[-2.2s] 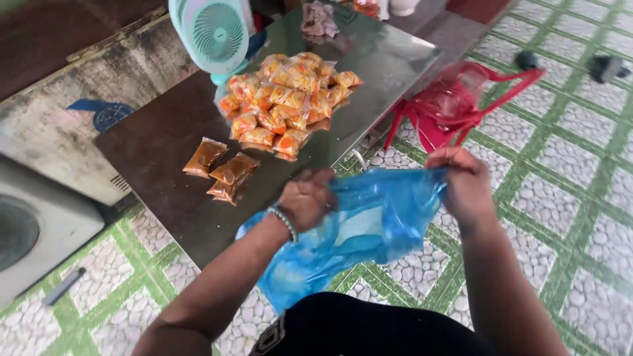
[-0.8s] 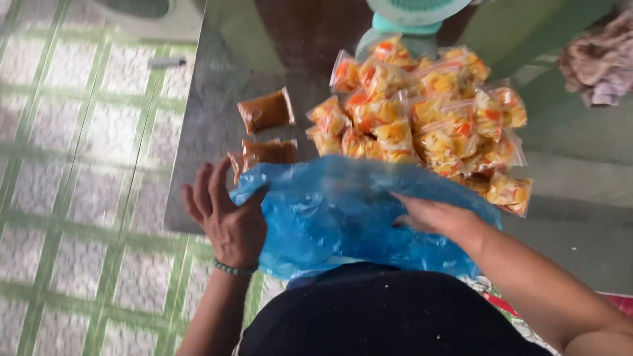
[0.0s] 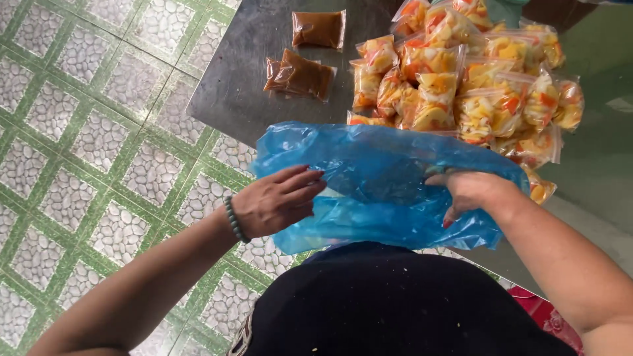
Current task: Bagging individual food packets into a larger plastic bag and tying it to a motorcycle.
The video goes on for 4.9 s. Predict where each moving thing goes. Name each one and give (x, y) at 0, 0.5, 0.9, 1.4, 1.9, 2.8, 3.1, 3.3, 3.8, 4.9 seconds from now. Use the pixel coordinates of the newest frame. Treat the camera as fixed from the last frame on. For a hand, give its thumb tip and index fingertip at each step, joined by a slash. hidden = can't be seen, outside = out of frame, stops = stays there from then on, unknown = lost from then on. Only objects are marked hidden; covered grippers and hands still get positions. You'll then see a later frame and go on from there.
large blue plastic bag: (386, 190) (385, 187) (385, 174) (377, 186) (400, 183) (390, 184) (383, 187) (393, 187) (383, 198) (325, 208)
clear packets of yellow-orange vegetables: hidden hidden hidden (486, 98) (568, 77) (383, 166) (383, 166) (383, 166) hidden hidden
clear packets of yellow-orange vegetables: hidden hidden hidden hidden hidden hidden (523, 98) (554, 95) (358, 168) hidden
left hand: (302, 219)/(305, 209) (297, 203)/(262, 186) (316, 169)/(323, 173) (317, 177)/(323, 182) (317, 159)/(321, 156) (305, 146)/(320, 149) (327, 195)/(311, 129) (311, 174)/(307, 131) (298, 175)/(310, 155) (235, 193)/(247, 189)
right hand: (448, 227)/(425, 181) (443, 217)/(427, 176) (442, 77)/(476, 62) (428, 138)/(463, 93) (554, 86)/(566, 46) (466, 122)/(465, 100) (470, 124)/(513, 87) (532, 105)/(545, 87) (357, 187)/(352, 155) (416, 162)/(450, 138)

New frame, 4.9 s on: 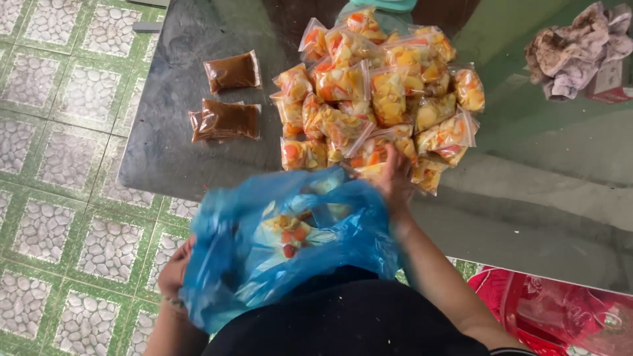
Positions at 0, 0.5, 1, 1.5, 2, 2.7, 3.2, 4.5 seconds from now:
large blue plastic bag: (292, 242) (312, 231) (336, 214) (616, 194) (606, 190) (607, 176) (593, 180) (586, 198)
clear packets of yellow-orange vegetables: (381, 155) (414, 183) (292, 222) hidden hidden hidden hidden hidden
clear packets of yellow-orange vegetables: hidden hidden hidden hidden (443, 108) (443, 108) (431, 108) (576, 135)
left hand: (193, 256)/(206, 248) (240, 223)/(265, 176) (229, 253)/(254, 208) (439, 235)/(466, 194) (524, 212)/(511, 158) (483, 224)/(464, 192) (464, 236)/(448, 200) (487, 220)/(483, 186)
right hand: (366, 175)/(388, 146) (418, 193)/(399, 139) (402, 225)/(389, 176) outside outside/(596, 227) (441, 164)/(428, 120) (433, 129)/(414, 97) (564, 158)/(532, 118)

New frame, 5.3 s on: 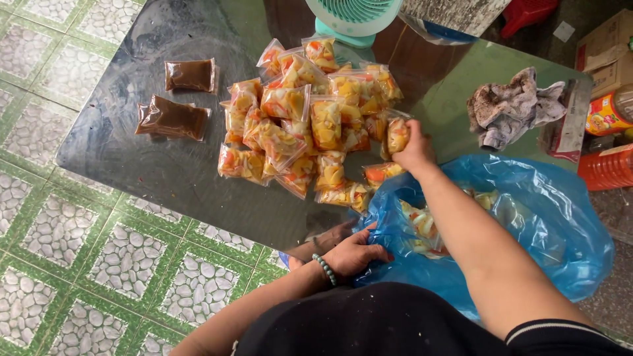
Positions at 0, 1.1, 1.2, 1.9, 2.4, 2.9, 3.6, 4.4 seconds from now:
large blue plastic bag: (487, 229) (465, 241) (472, 242) (481, 230) (478, 228) (467, 215) (474, 202) (461, 200)
clear packet of yellow-orange vegetables: (398, 135) (475, 208) (462, 218) (453, 209) (453, 209) hidden hidden hidden
clear packets of yellow-orange vegetables: (336, 181) (336, 181) (336, 181) (331, 179) (337, 189) (416, 224) hidden hidden
clear packet of yellow-orange vegetables: (325, 124) (325, 124) (325, 124) (325, 124) (325, 124) (325, 124) (338, 136) hidden
left hand: (388, 258)/(391, 235) (387, 247)/(396, 224) (390, 251)/(400, 225) (372, 270)/(383, 249) (370, 266)/(366, 266) (348, 203)/(364, 202) (349, 221)/(356, 231) (344, 219)/(353, 226)
right hand: (391, 159)/(407, 121) (497, 217)/(462, 181) (474, 236)/(448, 204) (332, 206)/(339, 160) (335, 192)/(333, 158) (437, 217)/(416, 182) (331, 136)/(342, 110) (363, 110)/(393, 78)

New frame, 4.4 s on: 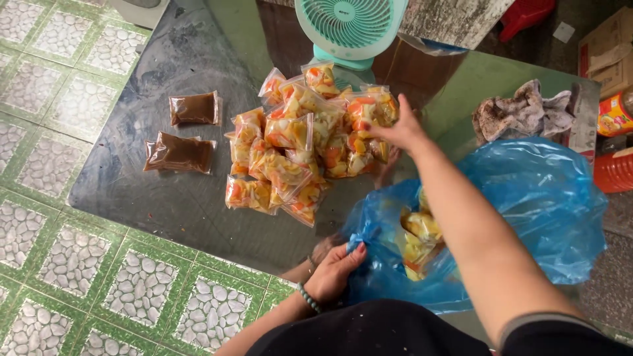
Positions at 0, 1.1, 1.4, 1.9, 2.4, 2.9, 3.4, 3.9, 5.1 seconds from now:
large blue plastic bag: (480, 225) (470, 225) (466, 228) (462, 247) (449, 230) (459, 233) (456, 231) (467, 234) (454, 245)
clear packets of yellow-orange vegetables: (370, 150) (376, 139) (378, 140) (432, 239) hidden hidden hidden hidden hidden
clear packet of yellow-orange vegetables: (337, 156) (337, 156) (337, 156) (337, 156) (351, 147) hidden hidden hidden hidden
clear packet of yellow-orange vegetables: (289, 133) (289, 133) (289, 133) (289, 133) (289, 133) (291, 134) (367, 144) hidden hidden
left hand: (359, 249)/(368, 255) (351, 242)/(360, 246) (347, 244)/(357, 243) (349, 233)/(357, 230) (348, 243)/(355, 238) (354, 247)/(360, 243) (364, 250)/(369, 248) (369, 252)/(376, 249) (345, 240)/(352, 238)
right hand: (370, 132)/(397, 98) (364, 167)/(380, 124) (375, 167)/(381, 142) (467, 233)/(442, 217) (337, 148)/(353, 119) (296, 172)/(282, 120) (359, 153)/(360, 139) (337, 185)/(353, 137) (386, 159)/(369, 139)

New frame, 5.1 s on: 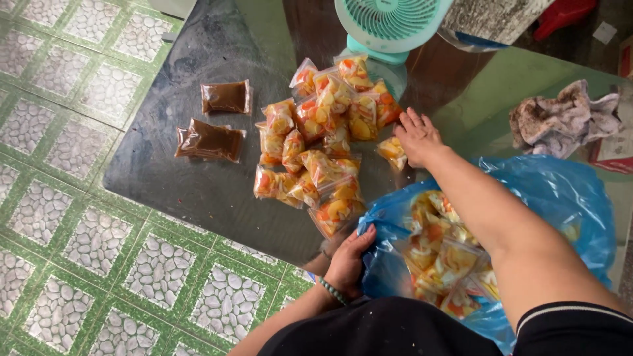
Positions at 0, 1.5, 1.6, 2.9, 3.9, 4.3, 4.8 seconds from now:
large blue plastic bag: (490, 242) (481, 230) (475, 226) (479, 238) (449, 244) (461, 237) (481, 237)
clear packets of yellow-orange vegetables: hidden hidden hidden (308, 184) (308, 184) (316, 165) (304, 171)
left hand: (371, 231)/(378, 230) (371, 227)/(380, 224) (371, 228)/(379, 224) (378, 245)/(384, 240) (347, 225)/(364, 225) (351, 221)/(363, 219) (362, 222)/(370, 219)
right hand: (413, 152)/(396, 131) (353, 122)/(367, 94) (351, 120)/(363, 97) (344, 224)/(325, 195) (322, 201)/(273, 161) (336, 190)/(323, 166) (301, 196)/(303, 174)

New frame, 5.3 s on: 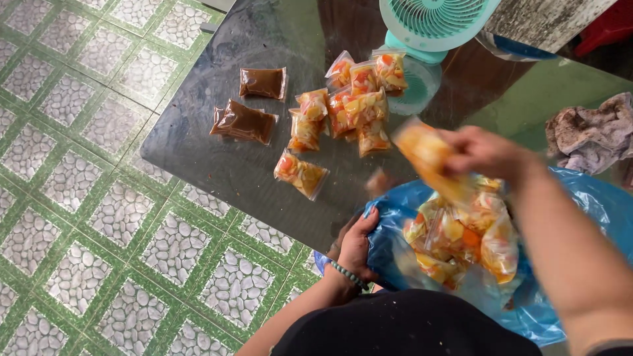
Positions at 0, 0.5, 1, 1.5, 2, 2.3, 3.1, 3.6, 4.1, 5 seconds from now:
large blue plastic bag: (500, 252) (495, 237) (490, 235) (486, 242) (471, 236) (476, 240) (466, 242) (440, 226) (467, 242) (489, 241)
clear packets of yellow-orange vegetables: (368, 117) (368, 117) (369, 129) (449, 231) hidden hidden hidden hidden hidden hidden
clear packets of yellow-orange vegetables: (379, 75) (379, 75) (379, 75) (379, 75) (383, 77) (398, 102) (515, 260) hidden hidden hidden
clear packets of yellow-orange vegetables: (340, 91) (340, 91) (340, 91) (340, 91) (340, 91) (340, 91) (340, 91) (345, 96) (397, 135) (513, 212)
left hand: (376, 209)/(392, 207) (399, 169)/(410, 168) (362, 197)/(373, 193) (368, 190)/(379, 188) (367, 208)/(380, 205) (369, 203)/(379, 202) (367, 189)/(378, 183) (371, 210)/(382, 205) (370, 205)/(379, 203) (330, 124)/(298, 105)
right hand: (444, 172)/(430, 169) (442, 146)/(441, 153) (369, 137)/(373, 99) (473, 216)/(440, 201) (364, 94)/(402, 54) (391, 104)/(400, 83) (470, 166)/(454, 150) (339, 113)/(333, 65) (394, 136)/(388, 114) (526, 236)/(509, 193)

